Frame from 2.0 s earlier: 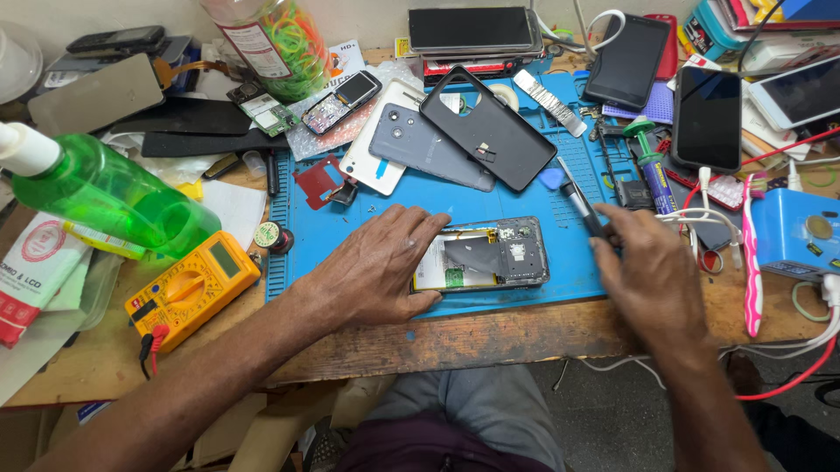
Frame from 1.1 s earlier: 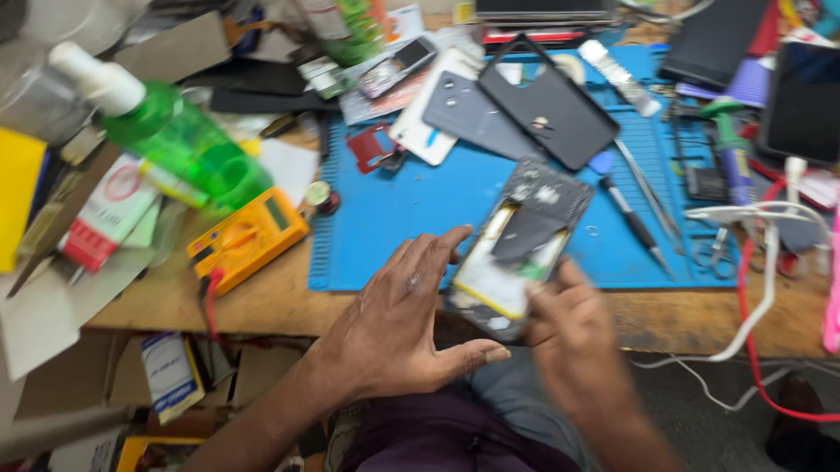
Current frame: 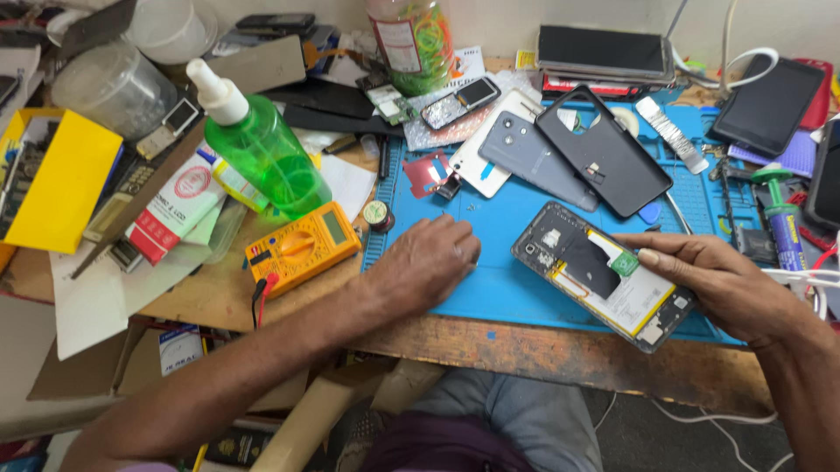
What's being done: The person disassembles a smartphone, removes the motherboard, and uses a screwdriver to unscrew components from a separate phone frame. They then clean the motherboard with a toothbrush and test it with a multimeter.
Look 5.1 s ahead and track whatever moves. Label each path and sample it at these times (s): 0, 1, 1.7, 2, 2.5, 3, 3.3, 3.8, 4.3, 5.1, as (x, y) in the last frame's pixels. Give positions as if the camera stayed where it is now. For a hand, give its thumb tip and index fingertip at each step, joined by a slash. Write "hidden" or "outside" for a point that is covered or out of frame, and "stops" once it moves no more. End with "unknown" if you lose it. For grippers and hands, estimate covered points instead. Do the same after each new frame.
opened smartphone body with white battery: (604, 277) (558, 263) (553, 264) stops
black inner phone frame: (601, 274) (556, 261) (551, 261) stops
black precision screwdriver: (696, 304) (696, 304) (696, 304) (696, 304) (696, 304) (696, 304) (698, 256) (741, 253) (714, 254) (696, 250)
left hand: (469, 269)/(466, 260) (478, 206)/(485, 190) (482, 278)/(507, 204) (484, 275)/(510, 203) (518, 297)/(551, 215) (576, 311)/(622, 251) (585, 313)/(626, 246) (595, 308)/(614, 272) (598, 306)/(605, 282) (611, 307)/(624, 249)
right hand: (646, 257)/(618, 244) (584, 240)/(561, 230) (580, 289)/(580, 224) (585, 319)/(587, 227) (648, 301)/(657, 211) (697, 274)/(704, 236) (681, 274)/(693, 234) (708, 279)/(829, 238) (665, 285)/(746, 246) (653, 280)/(711, 226)

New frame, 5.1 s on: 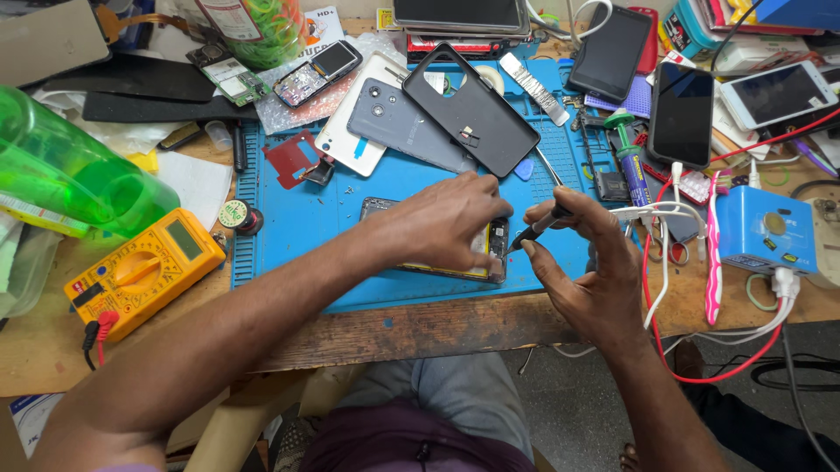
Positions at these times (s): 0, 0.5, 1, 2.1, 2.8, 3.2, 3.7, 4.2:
black precision screwdriver: (541, 226) (542, 220) (532, 214) (525, 210) (513, 205) (514, 207) (514, 209) (519, 212)
left hand: (495, 278)/(501, 218) (506, 216)/(498, 216) (514, 217)/(504, 217) (518, 218)/(503, 220) (521, 217)/(504, 215) (517, 215)/(503, 216) (518, 215)/(508, 211) (515, 208)/(513, 207)
right hand: (525, 248)/(563, 190) (524, 246)/(567, 183) (530, 237)/(572, 176) (514, 236)/(559, 181) (517, 228)/(542, 175) (519, 223)/(540, 176) (516, 226)/(533, 175) (529, 224)/(553, 175)

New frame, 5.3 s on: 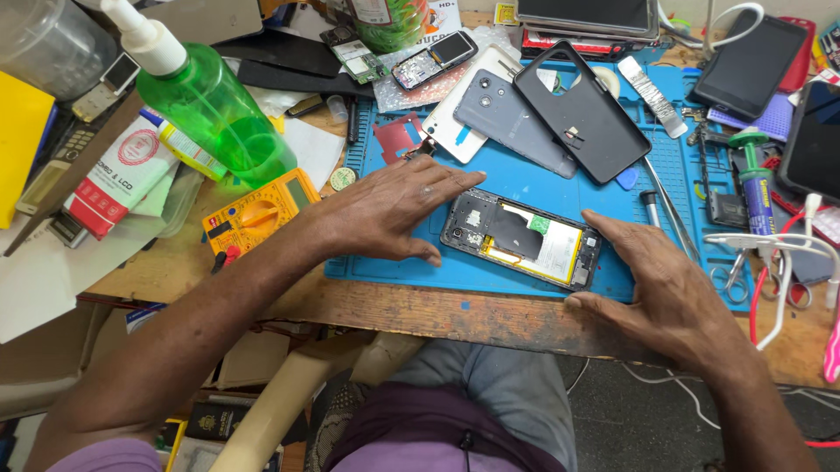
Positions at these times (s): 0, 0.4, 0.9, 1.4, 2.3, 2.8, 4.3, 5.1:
black inner phone frame: (518, 239) (521, 238) (513, 230) (512, 234) (539, 194) (576, 113) (522, 143) (533, 139)
left hand: (432, 265)/(481, 167) (440, 251)/(474, 173) (437, 248)/(470, 172) (435, 254)/(468, 178) (454, 213)/(487, 123) (483, 112)/(485, 31) (432, 131)/(448, 123) (433, 132)/(452, 120)
right hand: (566, 305)/(590, 211) (573, 304)/(595, 211) (580, 302)/(592, 211) (583, 295)/(593, 211) (617, 225)/(621, 172) (661, 142)/(678, 97) (592, 169)/(592, 154) (602, 174)/(609, 155)

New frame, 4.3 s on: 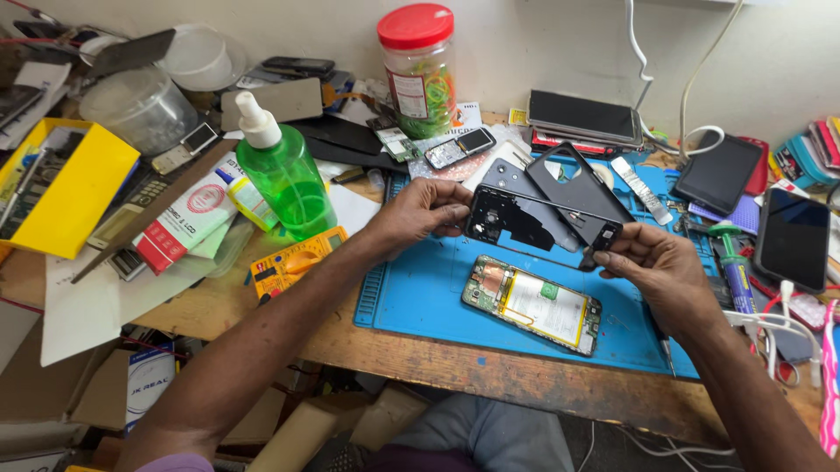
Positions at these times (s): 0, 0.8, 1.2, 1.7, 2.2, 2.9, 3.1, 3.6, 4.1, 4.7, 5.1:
black inner phone frame: (542, 228) (552, 226) (532, 261) (526, 268) (523, 269) (522, 269) (523, 270) (526, 268) (517, 277) stops
black precision screwdriver: (660, 336) (660, 336) (660, 336) (660, 336) (660, 336) (660, 336) (660, 336) (660, 336) (660, 336) (572, 200) (520, 207)
left hand: (465, 211)/(479, 206) (467, 212)/(483, 204) (466, 218)/(479, 203) (472, 232)/(478, 220) (469, 234)/(476, 220) (464, 238)/(474, 222) (463, 239)/(475, 222) (467, 232)/(480, 218) (468, 243)/(481, 228) (471, 246)/(480, 243) (468, 246)/(479, 247)
right hand: (605, 256)/(604, 243) (613, 261)/(619, 246) (606, 287)/(597, 281) (600, 308)/(584, 296) (599, 309)/(583, 297) (601, 309)/(583, 297) (600, 310)/(584, 299) (607, 301)/(589, 292) (675, 309)/(683, 296) (563, 230)/(589, 195) (516, 234)/(539, 204)

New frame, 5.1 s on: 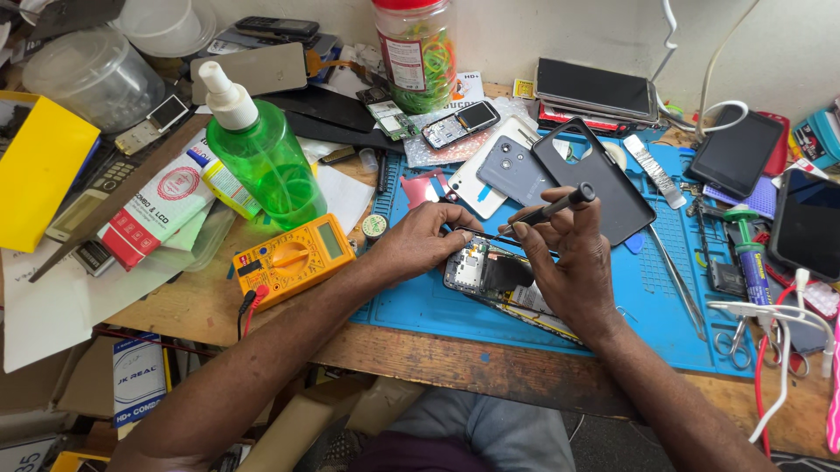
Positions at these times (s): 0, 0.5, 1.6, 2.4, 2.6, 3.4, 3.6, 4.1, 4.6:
black inner phone frame: (517, 275) (517, 273) (515, 275) (515, 276) (515, 276) (514, 276) (514, 275) (512, 264) (506, 231)
black precision screwdriver: (545, 212) (542, 210) (526, 219) (533, 218) (531, 219) (534, 217) (528, 217) (584, 169) (635, 294)
left hand: (468, 238)/(478, 238) (466, 237)/(477, 236) (466, 237)/(477, 234) (467, 239)/(478, 235) (467, 238)/(478, 234) (467, 237)/(478, 235) (465, 235)/(478, 233) (464, 226)/(476, 222) (449, 206)/(461, 203)
right hand: (522, 228)/(549, 196) (520, 226)/(543, 196) (512, 232)/(531, 205) (515, 231)/(534, 204) (514, 232)/(532, 206) (515, 231)/(535, 206) (510, 230)/(530, 205) (551, 183)/(577, 154) (598, 329)/(614, 289)

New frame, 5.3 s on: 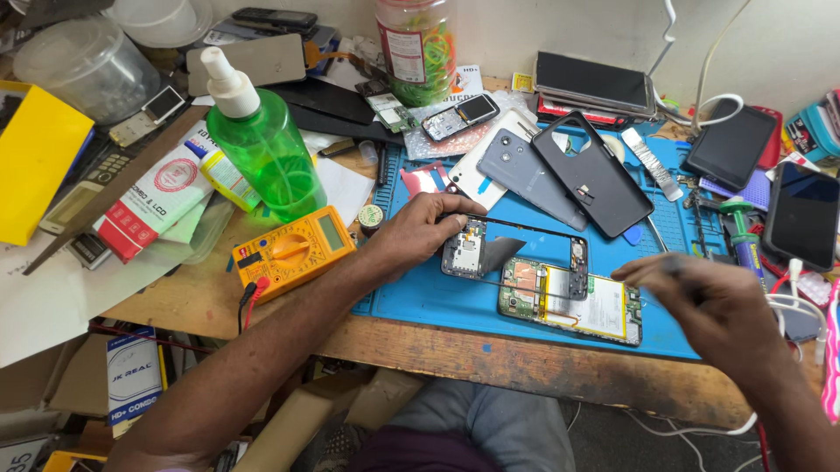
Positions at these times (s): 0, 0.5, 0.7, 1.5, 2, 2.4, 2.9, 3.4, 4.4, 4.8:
black inner phone frame: (514, 257) (511, 251) (507, 255) (506, 254) (506, 254) (511, 251) (511, 243) (519, 237) stops
black precision screwdriver: (667, 267) (573, 205) (542, 209) (537, 208) (521, 208) (583, 202) (561, 230) (693, 212) (515, 232) (511, 232)
left hand: (466, 221)/(483, 217) (476, 226)/(480, 221) (474, 228)/(475, 225) (474, 230)/(475, 227) (474, 229)/(475, 227) (469, 208)/(484, 218) (466, 198)/(487, 202) (453, 190)/(474, 190) (465, 212)/(479, 200) (465, 213)/(478, 201)
right hand: (641, 283)/(629, 281) (533, 215)/(538, 196) (500, 225)/(507, 207) (495, 225)/(506, 210) (490, 224)/(500, 208) (532, 217)/(542, 202) (520, 235)/(522, 221) (662, 203)/(651, 199) (480, 248)/(478, 232) (473, 250)/(471, 236)

